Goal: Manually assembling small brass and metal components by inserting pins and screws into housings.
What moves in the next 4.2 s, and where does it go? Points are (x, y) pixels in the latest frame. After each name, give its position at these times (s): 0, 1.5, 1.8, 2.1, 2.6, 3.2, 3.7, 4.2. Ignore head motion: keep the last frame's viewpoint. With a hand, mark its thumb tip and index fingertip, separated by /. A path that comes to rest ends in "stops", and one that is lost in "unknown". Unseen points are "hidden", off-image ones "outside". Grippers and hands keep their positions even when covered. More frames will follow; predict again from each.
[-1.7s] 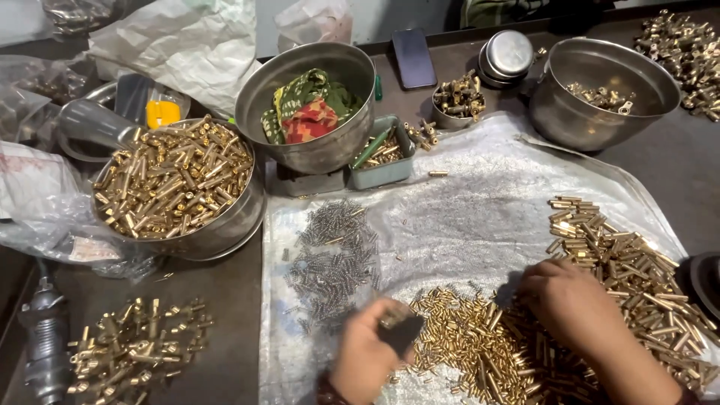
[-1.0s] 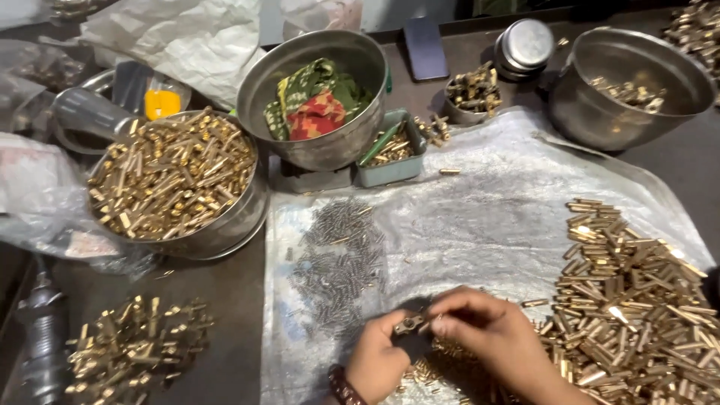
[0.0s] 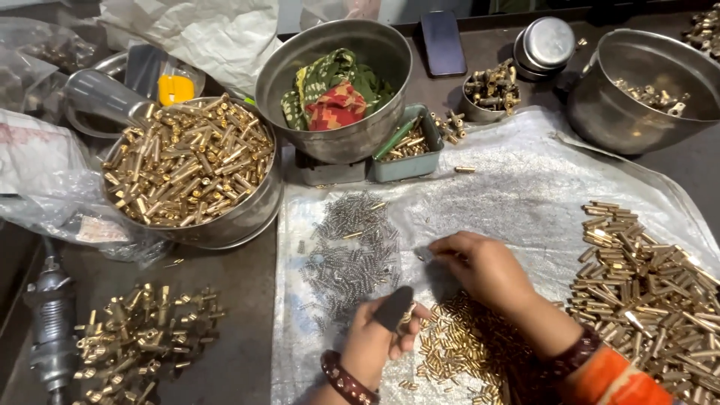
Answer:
handful of brass housings: (406, 318) (405, 330) (410, 331) (411, 328) (406, 320) (409, 335) (415, 341) (422, 348)
left hand: (405, 303)/(422, 315) (399, 297)/(413, 317) (405, 299)/(418, 327) (402, 296)/(418, 323) (395, 295)/(416, 321) (405, 300)/(424, 321) (404, 304)/(429, 317) (416, 310)/(442, 317)
right hand: (440, 261)/(433, 250) (415, 340)/(419, 319) (422, 330)/(420, 306) (423, 330)/(422, 303) (419, 332)/(421, 314) (422, 336)/(428, 325) (423, 334)/(420, 314) (428, 331)/(429, 333)

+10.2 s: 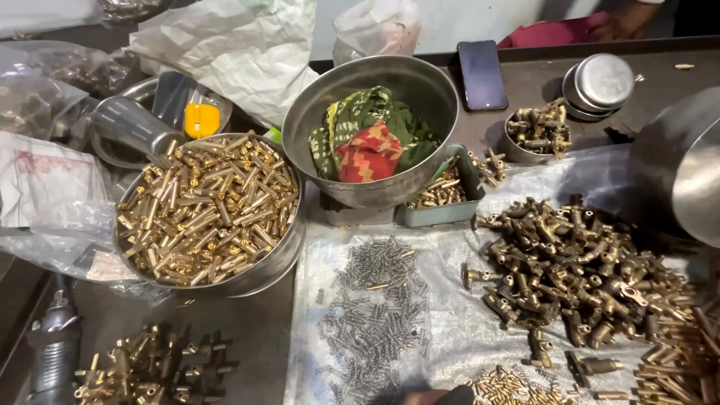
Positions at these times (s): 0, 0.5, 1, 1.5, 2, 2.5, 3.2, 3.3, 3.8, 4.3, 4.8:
brass housing with flange: (592, 367) (592, 367) (592, 367) (533, 379) (480, 390) (433, 400) outside outside outside outside outside

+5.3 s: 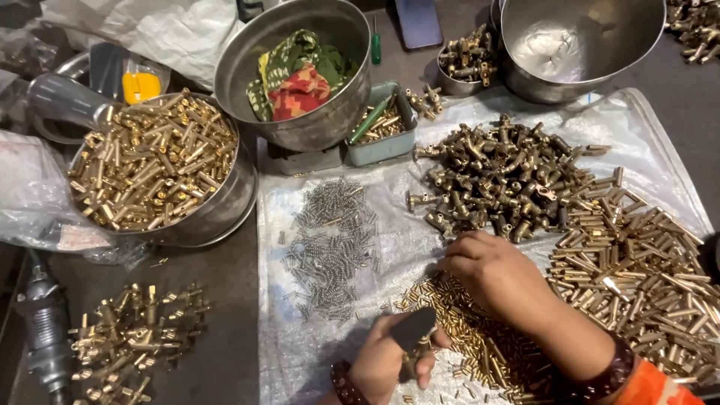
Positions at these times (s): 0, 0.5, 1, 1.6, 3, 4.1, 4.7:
brass housing with flange: (409, 362) (400, 330) (402, 333) (406, 343) hidden hidden hidden
brass housing with flange: (471, 249) (471, 249) (471, 249) (471, 249) (412, 318) (380, 294) (421, 326)
left hand: (422, 317)/(440, 341) (392, 286)/(417, 333) (396, 297)/(415, 312) (408, 303)/(426, 324) (431, 330)/(427, 312) (402, 296)/(403, 279) (438, 336)/(430, 326)
right hand: (454, 273)/(441, 262) (458, 275)/(449, 268) (426, 330)/(427, 316) (426, 333)/(431, 323) (445, 301)/(440, 281) (579, 247)/(564, 228) (451, 320)/(443, 308)

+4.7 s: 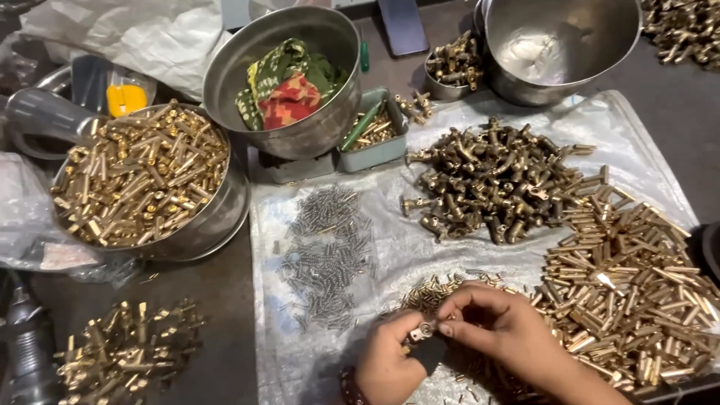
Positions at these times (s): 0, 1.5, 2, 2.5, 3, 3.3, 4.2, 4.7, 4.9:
brass housing with flange: (421, 332) (397, 336) (394, 336) (397, 346) (398, 354) (397, 355) hidden hidden hidden
brass housing with flange: hidden hidden hidden hidden hidden hidden (433, 226) (418, 305) (413, 306)
left hand: (438, 342)/(429, 331) (396, 296)/(420, 317) (389, 291)/(414, 323) (400, 299)/(417, 322) (408, 303)/(420, 324) (409, 308)/(423, 324) (425, 314)/(432, 298) (430, 321)/(424, 294) (427, 324)/(424, 299)
right hand: (451, 325)/(442, 313) (445, 288)/(444, 273) (434, 304)/(432, 291) (423, 330)/(422, 318) (422, 337)/(426, 327) (423, 341)/(430, 331) (435, 261)/(427, 247) (438, 304)/(433, 291) (437, 313)/(431, 302)

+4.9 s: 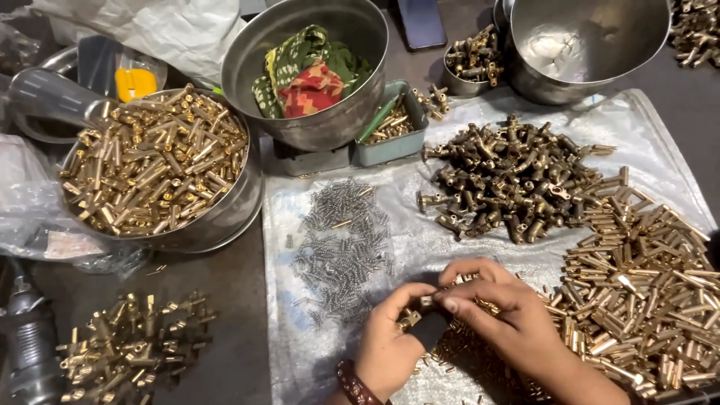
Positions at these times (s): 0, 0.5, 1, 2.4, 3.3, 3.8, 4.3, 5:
brass housing with flange: (428, 301) (414, 303) (441, 329) (429, 321) (438, 324) (425, 327) (416, 324) (416, 326)
left hand: (441, 319)/(438, 294) (440, 309)/(445, 296) (461, 344)/(463, 332) (453, 339)/(457, 349) (457, 345)/(465, 326) (425, 300)/(440, 309) (403, 282)/(431, 316) (406, 286)/(430, 307)
right hand: (453, 308)/(447, 298) (575, 258)/(579, 248) (470, 309)/(460, 297) (443, 318)/(428, 308) (460, 322)/(452, 303) (497, 260)/(492, 252) (457, 286)/(459, 272) (445, 316)/(443, 302)

